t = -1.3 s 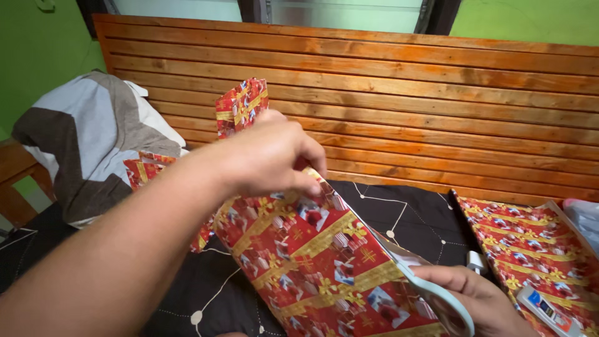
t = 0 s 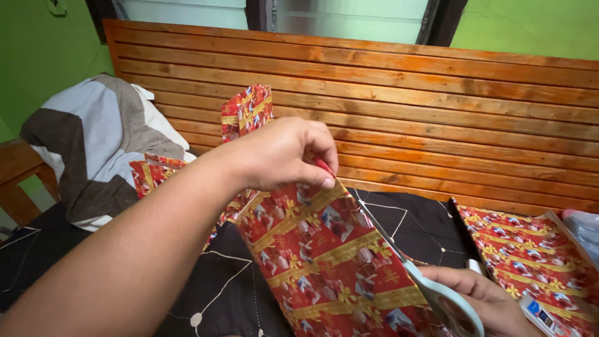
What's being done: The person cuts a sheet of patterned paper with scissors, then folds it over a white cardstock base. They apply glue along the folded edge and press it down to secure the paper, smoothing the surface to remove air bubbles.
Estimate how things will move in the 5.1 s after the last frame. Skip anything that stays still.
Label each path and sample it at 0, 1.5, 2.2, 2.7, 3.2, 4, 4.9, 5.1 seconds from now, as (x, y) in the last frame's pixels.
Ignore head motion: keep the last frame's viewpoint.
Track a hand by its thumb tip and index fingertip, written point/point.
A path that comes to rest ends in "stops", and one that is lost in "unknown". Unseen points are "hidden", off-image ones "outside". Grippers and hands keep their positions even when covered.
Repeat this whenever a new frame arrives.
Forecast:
scissors with pale blue handles: (414, 273) (411, 258) (412, 260) (408, 262) (411, 262) (420, 268) (378, 265) (396, 259)
red and gold wrapping paper sheet: (332, 267) (322, 243) (326, 244) (322, 244) (325, 245) (320, 250) (304, 253) (307, 252)
left hand: (329, 188)/(328, 176) (322, 147)/(323, 160) (312, 188)/(322, 166) (317, 186)/(319, 174) (321, 184)/(322, 174) (331, 198)/(332, 183) (330, 183)/(333, 169) (323, 179)/(325, 176)
right hand: (448, 291)/(418, 271) (447, 278)/(419, 266) (450, 285)/(423, 270) (446, 282)/(415, 267) (451, 281)/(420, 269) (445, 282)/(414, 269) (386, 292)/(364, 260) (427, 272)/(387, 256)

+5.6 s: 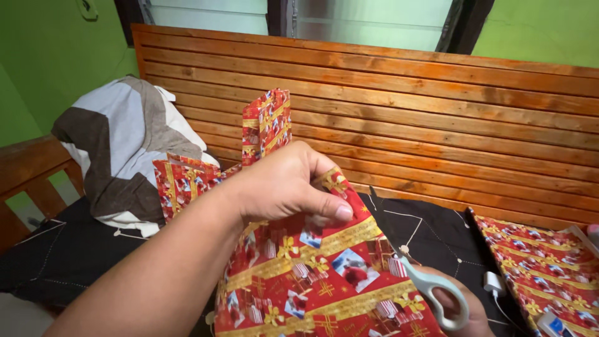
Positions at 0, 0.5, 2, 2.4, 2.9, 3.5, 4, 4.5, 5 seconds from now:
scissors with pale blue handles: (412, 270) (411, 272) (415, 258) (419, 260) (440, 262) (435, 251) (548, 235) (575, 319) hidden
red and gold wrapping paper sheet: (323, 276) (317, 273) (337, 279) (342, 278) (350, 280) (346, 280) (408, 243) (411, 225) (412, 173)
left hand: (351, 216)/(346, 213) (349, 218)/(344, 211) (383, 235)/(377, 233) (394, 232)/(377, 229) (409, 242)/(399, 236) (404, 236)/(380, 230) (420, 116)/(407, 112) (443, 86)/(435, 82) (430, 66)/(424, 66)
right hand: (437, 289)/(413, 273) (437, 294)/(405, 273) (443, 281)/(424, 266) (437, 287)/(413, 267) (471, 286)/(445, 268) (455, 278)/(425, 258) (568, 256)/(553, 243) (552, 334)/outside outside

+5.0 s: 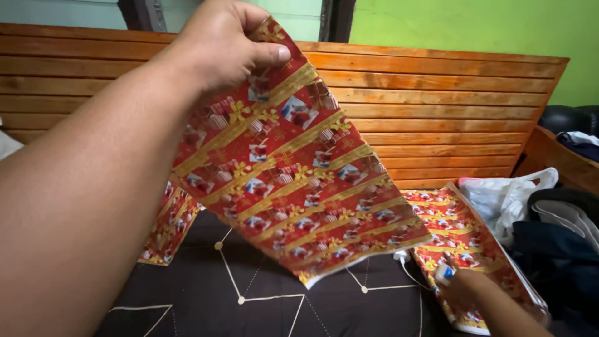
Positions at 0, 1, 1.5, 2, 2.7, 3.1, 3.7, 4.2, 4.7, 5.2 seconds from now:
red and gold wrapping paper sheet: (295, 168) (292, 187) (280, 242) (280, 245) (280, 248) (277, 249) (298, 230) (412, 222) (453, 238) (415, 227)
red and gold wrapping paper sheet with white back: hidden hidden hidden hidden hidden (288, 254) (287, 300) (284, 259) stops
left hand: (287, 55)/(283, 55) (167, 163)/(165, 162) (198, 304)/(198, 300) (180, 315)/(188, 303) (205, 295)/(186, 286) (205, 298)/(189, 287) (196, 294)/(179, 284) (195, 303)/(186, 281) (191, 306)/(183, 283) (188, 311)/(178, 288)
right hand: (447, 302)/(452, 296) (423, 178)/(433, 184) (370, 281)/(365, 276) (380, 297)/(372, 276) (373, 281)/(383, 282) (374, 285)/(384, 282) (398, 256)/(401, 252) (504, 287)/(509, 286) (530, 302)/(533, 300) (475, 285)/(482, 282)

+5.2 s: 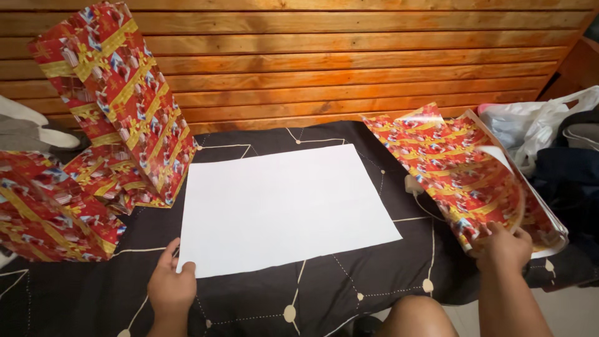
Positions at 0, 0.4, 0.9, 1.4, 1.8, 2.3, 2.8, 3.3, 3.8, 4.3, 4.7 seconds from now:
scissors with pale blue handles: hidden hidden hidden hidden (506, 242) (463, 251) (400, 197) (409, 205) (406, 215) stops
white glue bottle with orange cap: hidden hidden hidden hidden (497, 248) (452, 256) (386, 196) (394, 207) (389, 213) stops
red and gold wrapping paper sheet with white back: (283, 208) (282, 209) (281, 212) (285, 210) (287, 207) (280, 214) (281, 215) (282, 217) (272, 223) (280, 220) (288, 236)
left hand: (189, 264)/(176, 242) (186, 268)/(175, 245) (184, 266)/(171, 247) (189, 265)/(178, 246) (191, 265)/(178, 244) (180, 270)/(163, 253) (177, 269)/(157, 253) (177, 269)/(160, 253) (174, 297)/(182, 267) (167, 289)/(164, 288) (153, 243)/(155, 246)
right hand: (491, 225)/(499, 222) (497, 213)/(498, 208) (488, 223)/(480, 215) (465, 222)/(462, 201) (510, 261)/(496, 236) (487, 284)/(461, 248) (401, 214)/(399, 189) (401, 231)/(405, 200) (370, 275)/(341, 245) (393, 247)/(390, 244) (394, 202)/(395, 207)

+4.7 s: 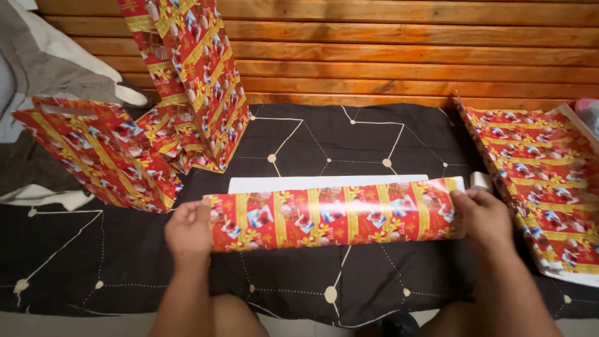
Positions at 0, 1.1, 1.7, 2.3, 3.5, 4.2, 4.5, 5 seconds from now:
red and gold wrapping paper sheet with white back: (332, 213) (309, 211) (306, 211) (302, 201) (303, 204) (308, 203) (304, 208) (287, 172)
left hand: (206, 201)/(207, 204) (199, 222)/(200, 210) (203, 221)/(185, 211) (349, 243)/(336, 203) (340, 237)/(322, 208) (242, 221)/(198, 196) (219, 217)/(183, 211) (223, 221)/(222, 216)
right hand: (455, 194)/(454, 199) (412, 190)/(417, 194) (404, 187)/(409, 191) (407, 184)/(409, 188) (418, 205)/(427, 194) (410, 206)/(410, 202) (411, 206)/(410, 202) (408, 197)/(423, 186)

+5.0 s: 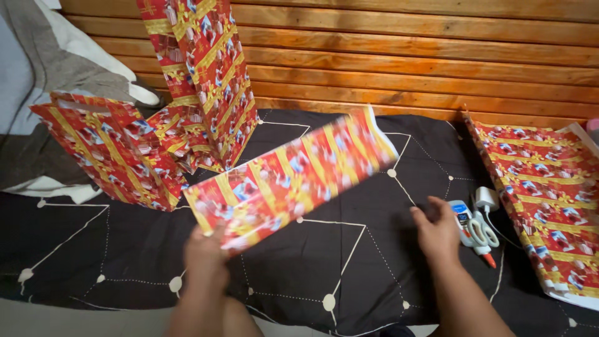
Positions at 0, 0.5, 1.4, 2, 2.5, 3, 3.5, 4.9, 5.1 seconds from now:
white glue bottle with orange cap: (465, 224) (465, 224) (465, 224) (465, 224) (465, 224) (465, 224) (459, 219) (346, 206) (355, 196)
red and gold wrapping paper sheet with white back: (295, 178) (345, 195) (319, 210) (330, 215) (327, 217) (328, 216) (330, 219) (334, 211) (333, 206)
left hand: (229, 222)/(229, 218) (347, 258)/(343, 250) (294, 220)/(296, 226) (278, 234)/(272, 232) (233, 224)/(221, 210) (231, 215)/(216, 199) (230, 218)/(214, 202) (234, 209)/(224, 200) (235, 211)/(221, 201)
right hand: (413, 210)/(429, 200) (360, 231)/(363, 216) (393, 210)/(400, 187) (406, 227)/(416, 212) (423, 236)/(441, 223) (428, 232)/(434, 228) (447, 229)/(463, 214) (364, 202)/(353, 198) (372, 192)/(361, 190)

